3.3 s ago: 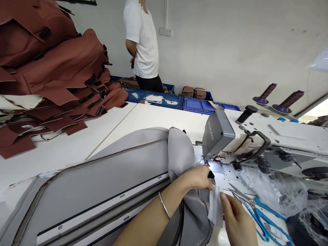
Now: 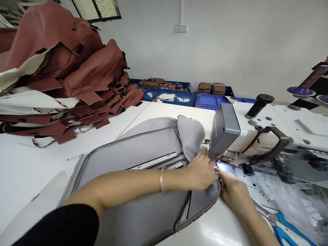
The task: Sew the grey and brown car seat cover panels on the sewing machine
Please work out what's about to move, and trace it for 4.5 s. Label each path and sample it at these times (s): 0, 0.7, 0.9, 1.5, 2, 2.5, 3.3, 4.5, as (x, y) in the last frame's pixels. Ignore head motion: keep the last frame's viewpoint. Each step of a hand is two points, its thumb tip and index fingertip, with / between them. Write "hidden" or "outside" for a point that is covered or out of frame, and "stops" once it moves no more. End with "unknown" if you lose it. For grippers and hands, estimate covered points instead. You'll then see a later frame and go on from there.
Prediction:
grey car seat cover: (143, 174) (149, 182) (145, 190) (140, 187) (142, 188) (142, 190) (143, 181) (141, 184)
right hand: (224, 181)/(214, 173) (212, 183)/(209, 180) (212, 184)/(208, 180) (211, 183)/(212, 193) (220, 176)/(218, 180) (219, 180)/(216, 179) (218, 171)/(217, 172) (218, 180)/(213, 178)

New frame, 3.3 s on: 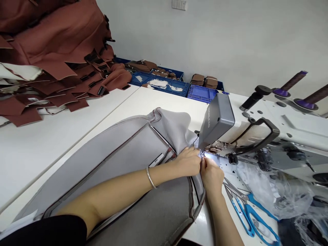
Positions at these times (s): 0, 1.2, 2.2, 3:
grey car seat cover: (128, 171) (125, 173) (129, 168) (133, 164)
left hand: (198, 164)/(197, 165) (198, 166)/(203, 164) (197, 169)/(195, 170) (199, 162)/(198, 161)
right hand: (204, 160)/(202, 162) (203, 169)/(199, 167) (202, 180)/(198, 174) (205, 173)/(199, 165)

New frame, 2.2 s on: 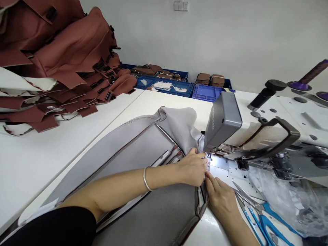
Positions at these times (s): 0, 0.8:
left hand: (203, 173)/(201, 174) (205, 165)/(204, 164)
right hand: (209, 185)/(205, 179) (212, 178)/(206, 169)

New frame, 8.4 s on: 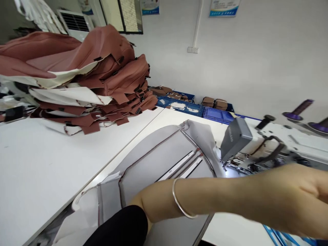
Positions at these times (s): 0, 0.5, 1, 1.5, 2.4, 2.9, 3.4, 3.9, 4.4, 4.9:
grey car seat cover: (154, 167) (154, 167) (164, 159) (158, 159) (156, 165) (154, 164) (155, 167) (156, 170) (159, 170) (161, 169)
long grey strip with black edge: hidden (247, 229) (236, 204) (226, 207) (223, 200) (224, 202) (223, 206) (224, 211) (224, 213) (226, 208)

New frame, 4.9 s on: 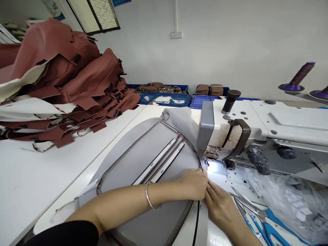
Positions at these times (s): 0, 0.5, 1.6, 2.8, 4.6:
grey car seat cover: (149, 171) (151, 174) (152, 177) (159, 166) (161, 161)
long grey strip with black edge: (202, 215) (199, 219) (199, 226) (201, 220) (201, 217)
left hand: (201, 191)/(206, 177) (196, 203)/(204, 179) (193, 202)/(201, 185) (206, 185)/(204, 188) (200, 177)/(200, 177)
right hand: (206, 197)/(198, 187) (205, 204)/(196, 194) (203, 211)/(196, 201) (205, 205)/(196, 197) (184, 232)/(183, 216)

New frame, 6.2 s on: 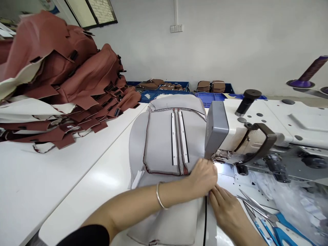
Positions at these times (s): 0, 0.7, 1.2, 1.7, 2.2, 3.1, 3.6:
grey car seat cover: (167, 161) (162, 143) (164, 146) (155, 163) (151, 166) (149, 168) (146, 163)
long grey strip with black edge: (211, 215) (209, 222) (209, 216) (210, 217) (205, 224) (208, 245) outside
left hand: (211, 173)/(210, 173) (194, 176)/(196, 180) (191, 180)/(198, 179) (202, 203)/(209, 192) (208, 198)/(213, 175) (198, 209)/(201, 188) (193, 222)/(195, 222)
right hand: (216, 197)/(208, 193) (165, 175)/(176, 172) (183, 194)/(185, 193) (214, 230)/(206, 223) (210, 219)/(203, 212) outside/(205, 235) unknown

